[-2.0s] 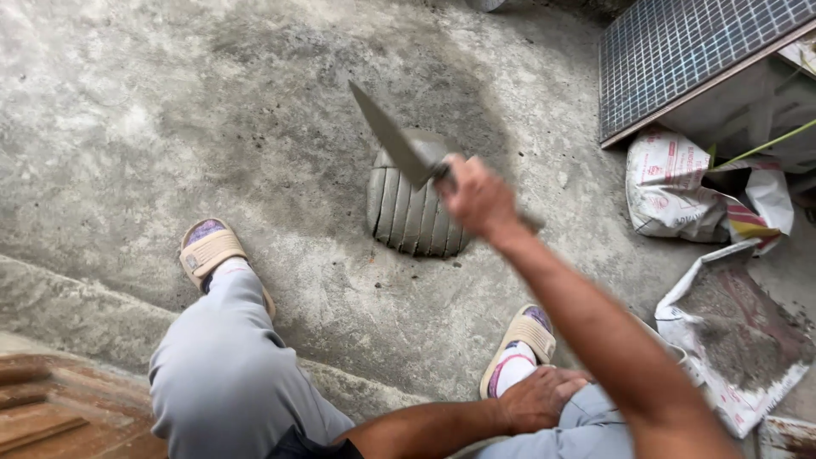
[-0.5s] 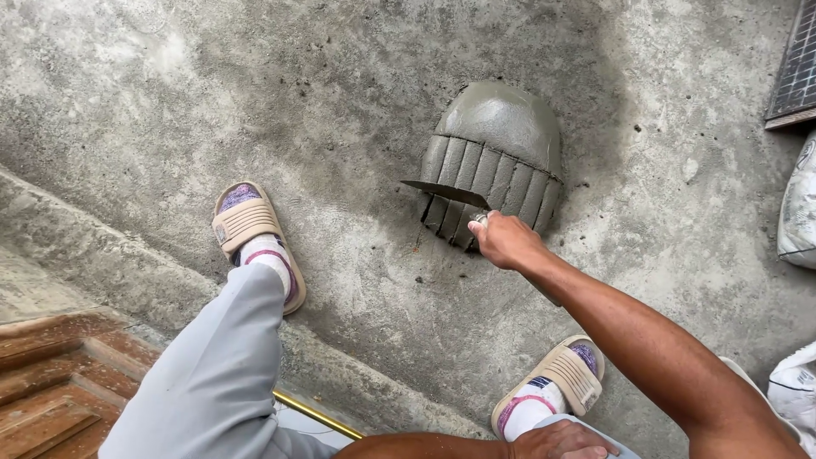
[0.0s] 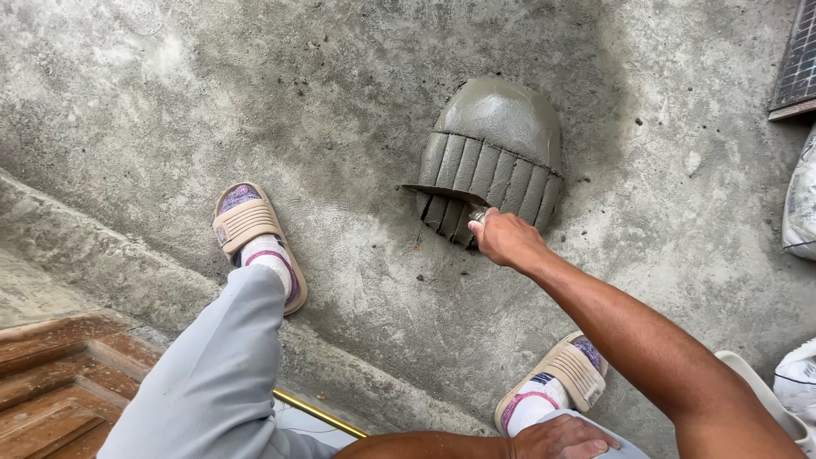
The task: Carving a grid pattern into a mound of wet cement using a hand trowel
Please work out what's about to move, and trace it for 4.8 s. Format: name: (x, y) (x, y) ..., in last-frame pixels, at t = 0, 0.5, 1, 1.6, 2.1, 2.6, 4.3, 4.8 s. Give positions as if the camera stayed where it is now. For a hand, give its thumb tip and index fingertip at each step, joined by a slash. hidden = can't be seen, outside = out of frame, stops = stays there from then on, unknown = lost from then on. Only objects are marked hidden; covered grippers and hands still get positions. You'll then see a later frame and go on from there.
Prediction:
pointed hand trowel with wooden handle: (476, 200) (478, 204) (494, 210) (516, 219) (539, 230) (569, 244) (481, 166) (480, 166)
right hand: (471, 230)/(490, 234) (474, 231)/(493, 236) (489, 235)/(506, 240) (513, 245)/(529, 254) (535, 257)/(550, 263) (564, 269)/(583, 272) (482, 196)/(503, 200) (479, 195)/(498, 196)

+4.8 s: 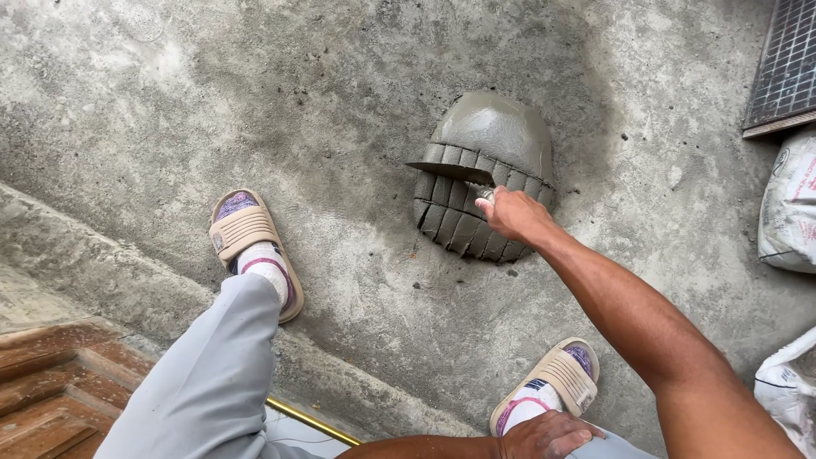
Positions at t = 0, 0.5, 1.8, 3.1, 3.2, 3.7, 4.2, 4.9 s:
pointed hand trowel with wooden handle: (481, 177) (477, 179) (512, 191) (567, 215) (574, 218) (608, 234) (650, 258) (654, 262)
right hand: (480, 205)/(498, 206) (476, 202)/(496, 207) (509, 212)/(531, 223) (565, 237)/(586, 245) (572, 240)/(593, 250) (603, 257)/(625, 265) (645, 279)/(667, 290) (651, 291)/(673, 275)

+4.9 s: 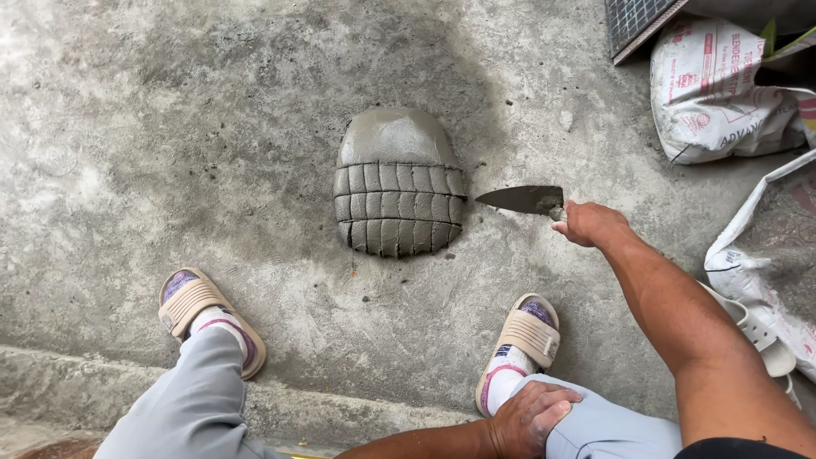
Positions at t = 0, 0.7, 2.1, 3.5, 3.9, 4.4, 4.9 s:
pointed hand trowel with wooden handle: (548, 200) (532, 221) (530, 218) (523, 211) (553, 189) (518, 153) (514, 153)
left hand: (564, 435)/(566, 409) (559, 438)/(559, 406) (553, 427)/(553, 403) (544, 412)/(543, 396) (548, 421)/(546, 398) stops
right hand: (553, 226)/(571, 205) (534, 229)/(558, 228) (536, 219)/(556, 209) (531, 214)/(548, 206) (561, 204)/(583, 187) (527, 182)/(540, 159) (523, 180)/(538, 166)

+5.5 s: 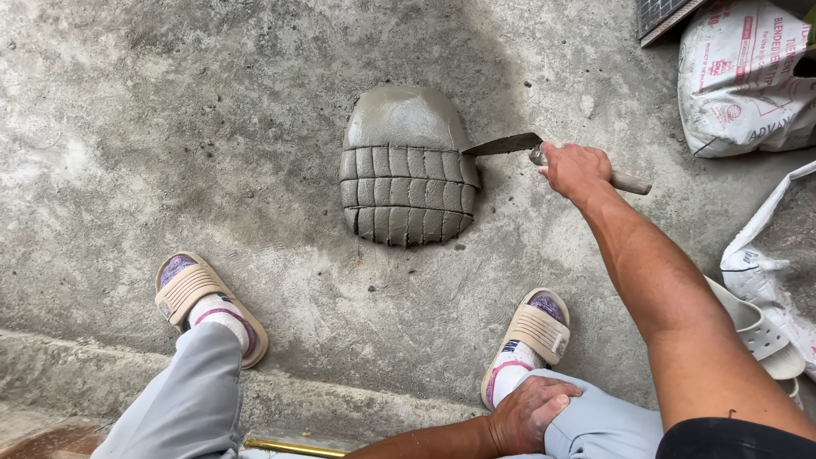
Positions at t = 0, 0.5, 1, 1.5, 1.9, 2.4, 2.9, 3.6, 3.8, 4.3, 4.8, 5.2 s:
pointed hand trowel with wooden handle: (529, 142) (556, 145) (534, 136) (503, 137) (497, 140) (486, 141) (478, 150) (478, 155) (479, 157) stops
left hand: (564, 422)/(563, 403) (564, 424)/(564, 405) (573, 432)/(578, 412) (566, 425)/(569, 407) stops
right hand: (537, 171)/(551, 162) (567, 173)/(569, 155) (559, 151)/(574, 148) (536, 136)/(544, 135) (529, 133)/(537, 138) (517, 132)/(525, 140) (507, 139)/(516, 145) (507, 145)/(512, 152) (505, 150)/(515, 154) stops

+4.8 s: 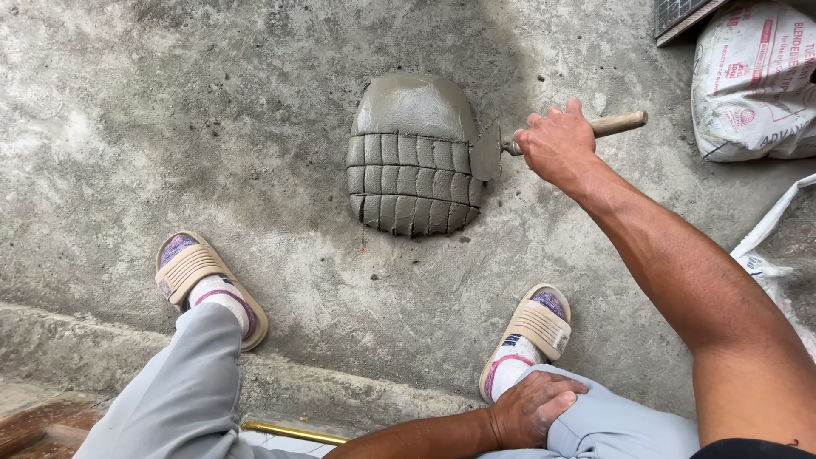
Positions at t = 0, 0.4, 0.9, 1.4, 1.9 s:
pointed hand trowel with wooden handle: (495, 150) (496, 150) (502, 149) (502, 149) (539, 141)
right hand: (524, 144)/(531, 152) (525, 144)/(531, 151) (533, 138)/(539, 147) (530, 141)/(539, 146) (571, 130)/(571, 130)

